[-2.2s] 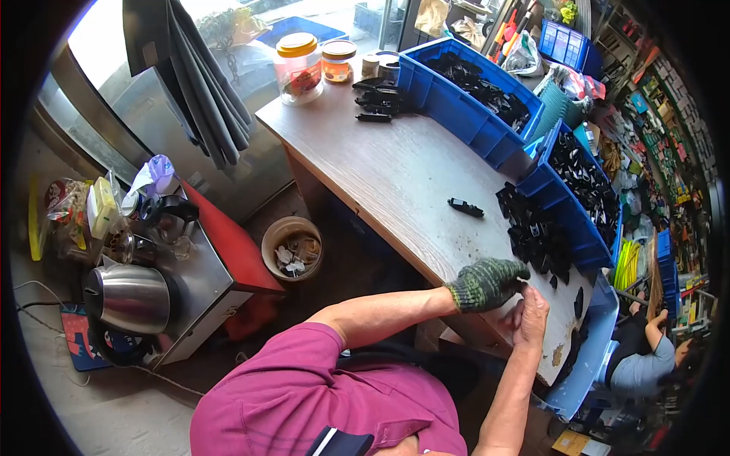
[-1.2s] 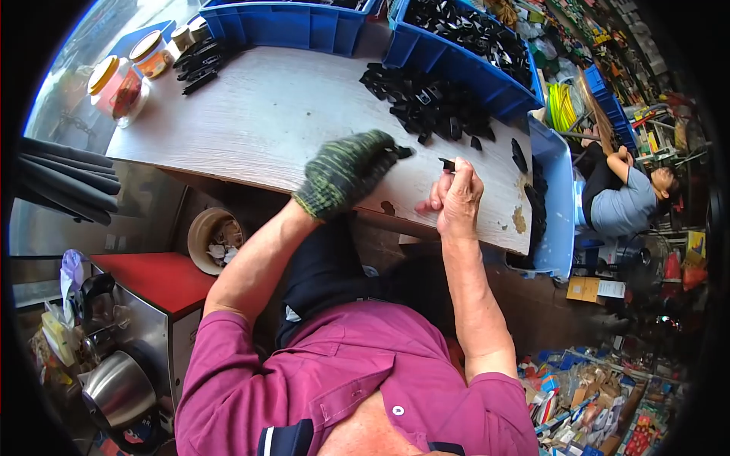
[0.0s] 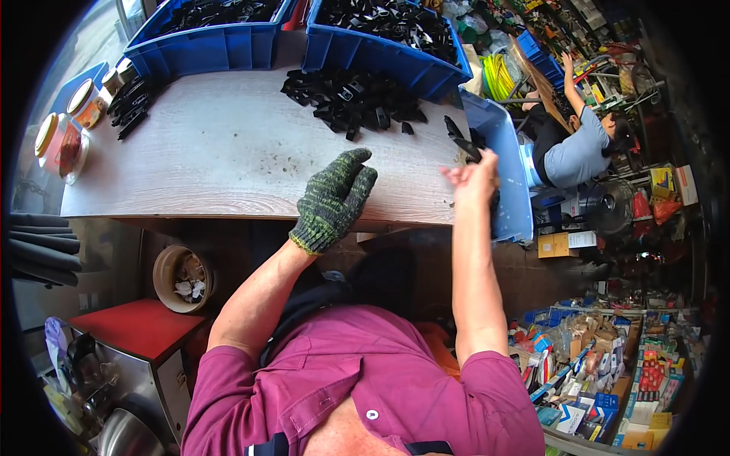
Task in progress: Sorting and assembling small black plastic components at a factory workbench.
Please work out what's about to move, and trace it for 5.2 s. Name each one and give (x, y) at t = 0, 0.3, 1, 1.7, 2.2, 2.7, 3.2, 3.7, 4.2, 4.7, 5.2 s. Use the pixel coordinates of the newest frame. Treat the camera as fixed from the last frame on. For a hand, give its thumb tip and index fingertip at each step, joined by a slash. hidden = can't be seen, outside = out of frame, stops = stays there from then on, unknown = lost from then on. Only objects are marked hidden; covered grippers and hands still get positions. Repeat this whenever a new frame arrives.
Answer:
small black plastic cap: (407, 128) (407, 128) (407, 128) (408, 138) (366, 146) (358, 150) (351, 154) (361, 149) (366, 154) (370, 161) (367, 161)
long black plastic housing: (132, 125) (132, 125) (132, 125) (132, 125) (132, 125) (132, 125) (144, 117) (239, 129) (359, 162) (368, 165) (371, 164)
left hand: (370, 174)/(367, 156) (373, 182)/(370, 164) (377, 186)/(374, 165) (379, 178)/(372, 155) (368, 140)/(368, 146) (357, 143)/(358, 152) (134, 114)/(129, 128) (239, 139)/(234, 129) (348, 164)/(348, 152) (355, 161)/(355, 148) (363, 157)/(361, 143)
right hand: (487, 151)/(475, 161) (473, 140)/(472, 141) (439, 124)/(439, 130) (409, 128)/(411, 130) (380, 141)/(379, 148) (374, 142)/(370, 155) (373, 139)/(370, 158) (384, 135)/(370, 156) (388, 142)/(372, 153) (387, 146)/(378, 165) (387, 151)/(384, 174)

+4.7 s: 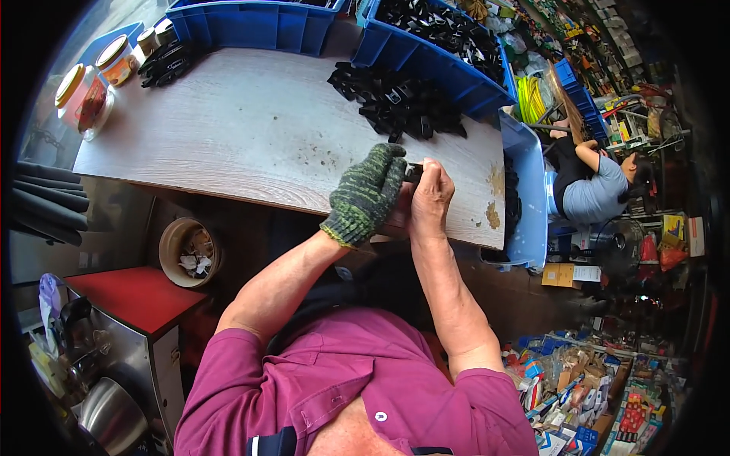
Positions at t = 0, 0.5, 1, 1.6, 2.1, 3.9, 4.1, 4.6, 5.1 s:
small black plastic cap: (419, 171) (417, 169) (427, 163) (420, 172) (506, 159) hidden hidden hidden hidden
long black plastic housing: (409, 172) (412, 172) (412, 163) (409, 173) (499, 148) hidden hidden hidden hidden
bunch of black plastic housings: (167, 64) (167, 64) (167, 64) (167, 64) (167, 64) (167, 64) (167, 64) (205, 65) (225, 92)
left hand: (396, 166)/(397, 152) (405, 163)/(404, 148) (397, 161)/(398, 152) (394, 165)/(396, 161) (398, 167)/(398, 149) (399, 151)/(394, 143) (255, 62)/(238, 43) (213, 65)/(206, 54) (186, 52)/(173, 40)
right hand: (429, 156)/(418, 174) (428, 161)/(422, 183) (436, 161)/(419, 178) (435, 165)/(420, 189) (512, 169)/(490, 162) (407, 150)/(401, 163) (419, 148)/(411, 169) stops

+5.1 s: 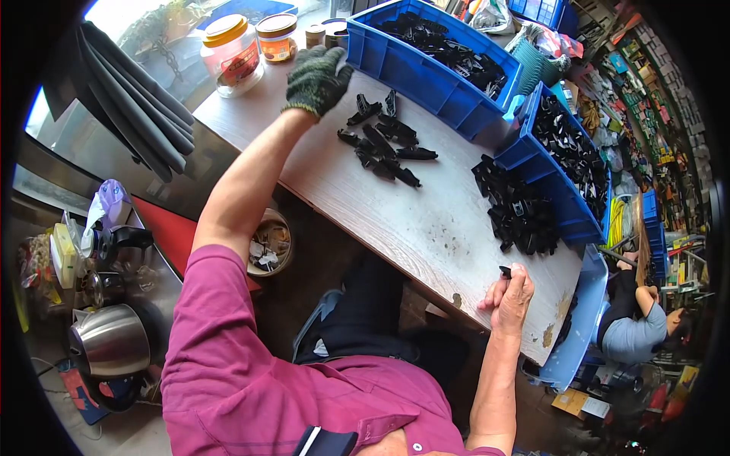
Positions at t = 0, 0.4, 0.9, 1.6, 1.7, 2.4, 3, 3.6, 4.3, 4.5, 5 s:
small black plastic cap: (505, 271) (505, 271) (505, 270) (507, 270) (507, 269) (505, 270) (508, 271) (512, 269) (520, 278) (522, 280) hidden
long black plastic housing: (322, 51) (323, 50) (324, 59) (404, 200) (400, 200) (418, 223) (443, 233) (499, 281) (512, 283) (516, 283) hidden
long black plastic housing: (401, 173) (401, 173) (401, 173) (401, 173) (401, 173) (401, 173) (401, 173) (401, 173) (401, 173) (411, 181) (431, 198)
left hand: (351, 70)/(341, 50) (324, 56)/(316, 51) (324, 73)/(317, 64) (399, 204)/(403, 187) (388, 206)/(392, 186) (401, 226)/(411, 217) (426, 238)/(432, 221) (485, 277)/(485, 263) (509, 282)/(510, 265) (457, 221)/(468, 206) (438, 195)/(442, 186)
right hand: (520, 263)/(506, 278) (519, 262)/(506, 278) (520, 262)/(505, 277) (520, 264)/(506, 278) (520, 264)/(506, 278) (519, 263)/(504, 276) (523, 265)/(506, 279) (526, 264)/(507, 271) (520, 269)/(511, 278) (536, 275)/(521, 290) (570, 279)/(564, 282)

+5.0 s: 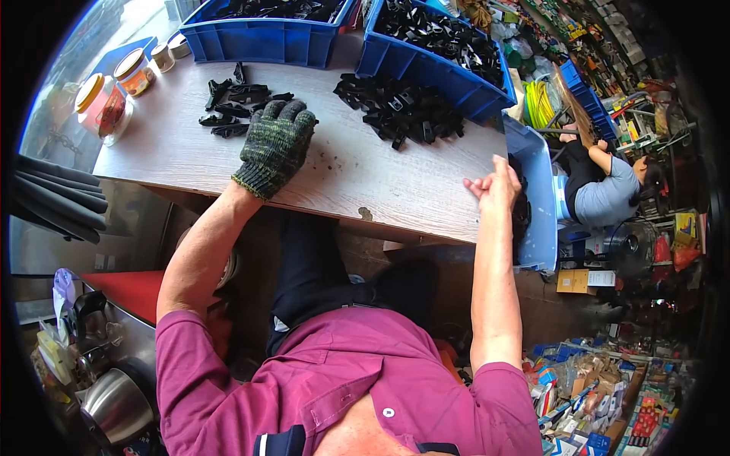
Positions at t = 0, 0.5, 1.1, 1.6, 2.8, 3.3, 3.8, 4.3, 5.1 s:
long black plastic housing: (316, 137) (337, 144) (339, 145) (332, 147) (332, 147) (332, 147) (332, 147) (332, 147) (399, 179)
small black plastic cap: hidden (426, 137) (434, 144) (427, 152) (417, 155) (420, 159) (424, 160) (411, 165) (418, 168)
left hand: (307, 129)/(307, 119) (328, 150)/(331, 139) (328, 148)/(326, 134) (419, 168)/(415, 145) (396, 165)/(396, 140) (416, 173)/(412, 151) (412, 176)/(411, 156) (401, 173)/(405, 161) (385, 181)/(386, 170)
right hand: (495, 154)/(492, 160) (424, 123)/(429, 128) (432, 128)/(434, 134) (433, 138)/(435, 144) (418, 145)/(422, 148) (418, 144)/(420, 149) (428, 148)/(429, 157) (417, 150)/(408, 167) (432, 158)/(421, 178)

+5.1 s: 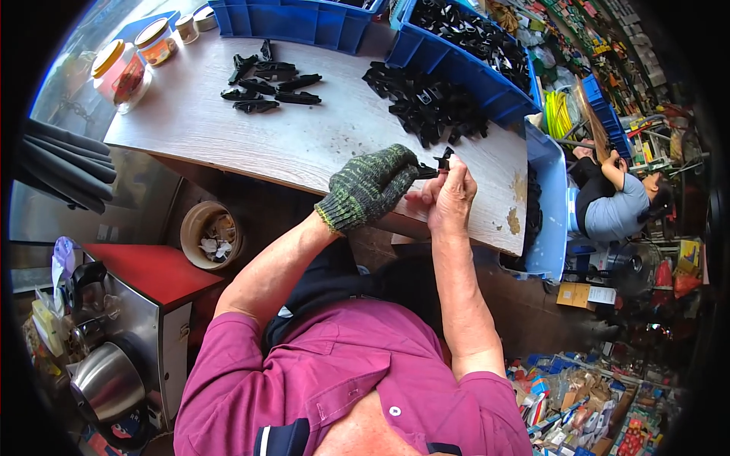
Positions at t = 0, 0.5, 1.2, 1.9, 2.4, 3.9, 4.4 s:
long black plastic housing: (423, 172) (480, 179) (531, 187) hidden hidden hidden hidden
long black plastic housing: (257, 106) (257, 106) (275, 109) (337, 128) (345, 134) (347, 138) (422, 176)
small black plastic cap: (448, 152) (448, 152) (448, 152) (448, 156) (449, 157) (434, 179) (438, 166)
left hand: (409, 173)/(410, 161) (433, 167)/(429, 150) (278, 115)/(273, 96) (331, 126)/(330, 106) (347, 137)/(338, 118) (350, 142)/(337, 127) (405, 181)/(405, 164)
right hand: (457, 155)/(444, 174) (451, 162)/(442, 176) (545, 178)/(533, 187) (451, 153)/(454, 160) (455, 156)/(452, 164) (447, 159)/(438, 175) (449, 158)/(438, 171)

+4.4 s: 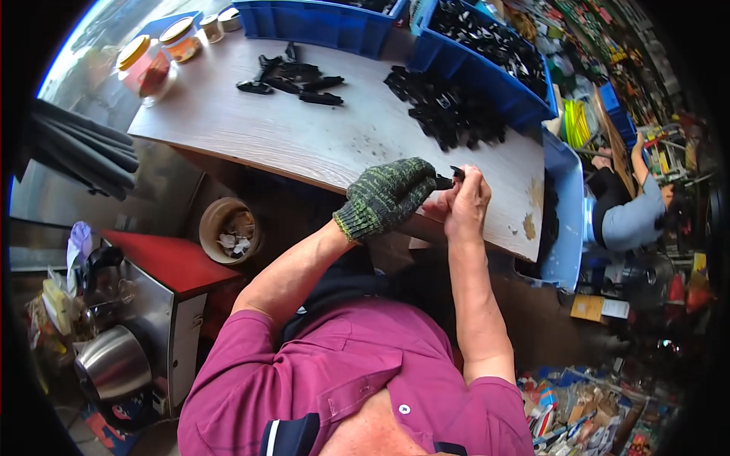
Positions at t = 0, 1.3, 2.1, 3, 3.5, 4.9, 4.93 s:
long black plastic housing: (321, 98) (346, 131) (348, 126) (348, 126) (406, 158) (532, 177) (531, 173)
small black plastic cap: hidden hidden (467, 154) (437, 170) (455, 168) hidden hidden
long black plastic housing: (323, 83) (323, 83) (323, 83) (323, 83) (323, 83) (356, 102) (360, 107)
left hand: (425, 187)/(426, 170) (345, 128)/(343, 119) (419, 159)/(425, 138) (430, 161)/(425, 149) (395, 163)/(395, 148) (351, 107)/(346, 102) (357, 112)/(352, 107)
right hand: (468, 165)/(457, 178) (514, 164)/(511, 173) (471, 154)/(469, 161) (446, 158)/(439, 172) (470, 158)/(455, 175) (536, 172)/(531, 179) (531, 169)/(527, 176)

